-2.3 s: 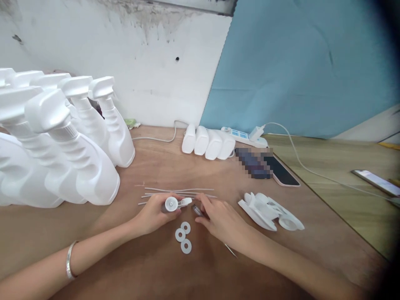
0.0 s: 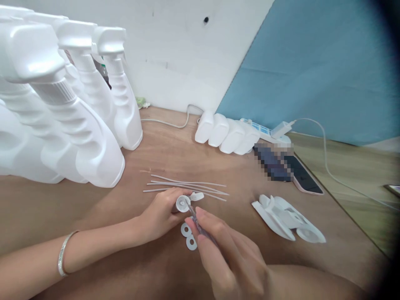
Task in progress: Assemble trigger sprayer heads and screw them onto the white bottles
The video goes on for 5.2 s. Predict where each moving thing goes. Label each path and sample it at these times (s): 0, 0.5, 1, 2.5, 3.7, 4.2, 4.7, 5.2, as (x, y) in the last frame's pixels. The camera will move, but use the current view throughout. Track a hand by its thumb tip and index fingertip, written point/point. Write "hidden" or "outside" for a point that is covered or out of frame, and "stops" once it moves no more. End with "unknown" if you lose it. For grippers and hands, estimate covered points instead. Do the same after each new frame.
white trigger sprayer head: (186, 202) (186, 202) (182, 197) (194, 205) (259, 204) (281, 187) (238, 184) (240, 187)
clear-handled screwdriver: (199, 223) (202, 215) (215, 192) (222, 221) (207, 234) stops
white trigger sprayer head: (273, 219) (273, 219) (273, 219) (273, 219) (275, 217) (292, 185) (251, 187) (257, 190)
white ring washer: (183, 203) (183, 203) (180, 197) hidden hidden hidden (184, 219) (184, 219)
left hand: (191, 211)/(195, 195) (190, 211)/(195, 197) (188, 203)/(191, 199) (191, 216)/(202, 206) (265, 203)/(258, 196) (268, 201)/(269, 193) (203, 196)/(191, 178) (187, 200)/(181, 179)
right hand: (204, 233)/(198, 251) (204, 223)/(196, 235) (208, 192)/(228, 189) (225, 217)/(229, 192) (297, 247)/(274, 224) (309, 203)/(306, 181) (264, 197)/(264, 185) (262, 200)/(266, 185)

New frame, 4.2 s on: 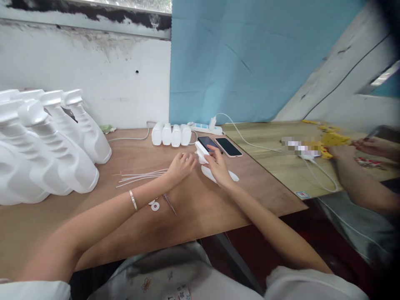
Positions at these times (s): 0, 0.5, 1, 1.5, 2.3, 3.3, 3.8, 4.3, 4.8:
white trigger sprayer head: (200, 154) (185, 164) stops
white trigger sprayer head: (204, 151) (193, 163) stops
white trigger sprayer head: (209, 174) (209, 174) (209, 174) (210, 173) (219, 154) (204, 163) stops
white trigger sprayer head: (233, 176) (233, 176) (233, 176) (233, 176) (233, 176) (233, 176) (233, 176) (222, 162) (212, 161)
left hand: (190, 162)/(195, 160) (157, 174)/(150, 167) (147, 179)/(144, 170) (145, 178)/(144, 171) (145, 178)/(144, 171) (145, 178)/(144, 171) (144, 179)/(144, 170) (144, 179)/(144, 171) (142, 177)/(142, 176)
right hand: (205, 155)/(207, 146) (195, 163)/(197, 158) (191, 165)/(195, 157) (209, 169)/(208, 162) (214, 155)/(215, 153) (213, 156)/(204, 155) (227, 168)/(230, 163) (215, 168)/(222, 163) (210, 160)/(213, 160)

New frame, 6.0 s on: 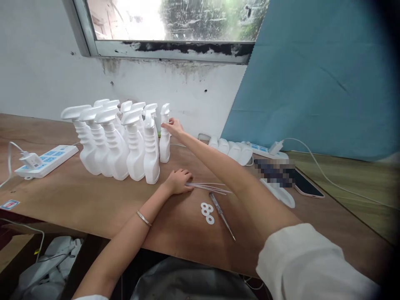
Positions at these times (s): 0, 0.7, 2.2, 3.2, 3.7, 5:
white plastic bottle: (178, 147) (223, 167) (207, 159) (204, 144) (207, 142) (208, 143)
white trigger sprayer head: (189, 119) (289, 161) (343, 180) (306, 186) (306, 186) (188, 190)
thin plastic dip tube: hidden hidden (282, 165) (224, 206) (224, 206) (235, 220)
left hand: (194, 187)/(192, 179) (201, 182)/(200, 161) (191, 161)/(193, 161) (211, 152)/(198, 146) (216, 152)/(202, 141) (213, 148)/(214, 132)

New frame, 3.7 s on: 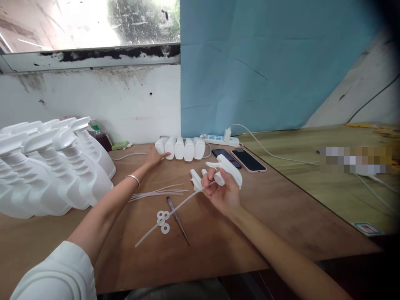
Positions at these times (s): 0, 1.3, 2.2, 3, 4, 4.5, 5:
white plastic bottle: (161, 146) (159, 148) (161, 150) (163, 148) (154, 152) stops
white trigger sprayer head: (227, 172) (140, 203) (140, 203) (140, 203) (108, 226) (118, 252) (141, 185)
thin plastic dip tube: (173, 210) (187, 221) (187, 221) (187, 221) (132, 196) (154, 189) hidden
white ring washer: hidden hidden hidden hidden (105, 230) (113, 256) (135, 188)
left hand: (170, 154)/(156, 145) (164, 151)/(163, 135) (170, 152)/(166, 139) (163, 154)/(167, 152) (109, 231)/(112, 223) (122, 255)/(123, 254) (147, 193)/(148, 188)
right hand: (221, 168)/(212, 180) (187, 156)/(188, 135) (190, 153)/(189, 139) (160, 187)/(164, 188) (138, 199)/(146, 204) (125, 195)/(125, 198) (161, 195)/(168, 192)

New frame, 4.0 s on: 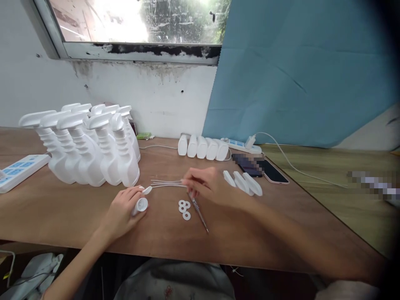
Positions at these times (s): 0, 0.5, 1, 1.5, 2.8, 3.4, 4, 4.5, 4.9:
clear-handled screwdriver: (198, 211) (198, 211) (198, 211) (206, 184) (202, 184) (198, 200) (202, 184) (198, 190) (173, 208)
white trigger sprayer head: (141, 203) (150, 226) (172, 173) (181, 190) (184, 197) (181, 192) (183, 198) (177, 184) (175, 177)
white ring washer: (143, 204) (150, 226) (172, 174) (179, 191) (181, 198) (179, 192) (181, 199) (182, 209) (182, 209)
left hand: (145, 206)/(146, 201) (156, 228)/(156, 227) (180, 181)/(179, 177) (187, 196)/(183, 195) (190, 198)/(188, 200) (189, 195)/(184, 197) (188, 199)/(189, 197) (180, 185)/(180, 185) (173, 171)/(171, 175)
right hand: (185, 183)/(187, 189) (153, 181)/(151, 183) (188, 186)/(193, 185) (210, 178)/(212, 167) (199, 186)/(208, 181) (195, 201)/(196, 207) (197, 186)/(207, 181) (193, 187)/(202, 176) (189, 190)/(191, 182)

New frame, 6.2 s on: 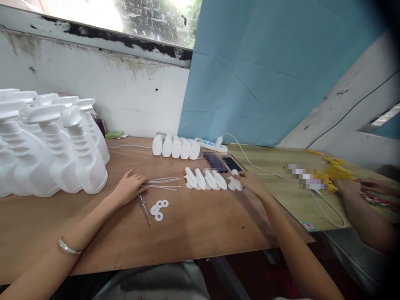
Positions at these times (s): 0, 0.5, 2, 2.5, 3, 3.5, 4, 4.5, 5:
white trigger sprayer head: (235, 182) hidden (226, 179) stops
white spray bottle with trigger head: (86, 157) (86, 157) (82, 160) (146, 139) (156, 163) (148, 158) (155, 161) (161, 153) (159, 156)

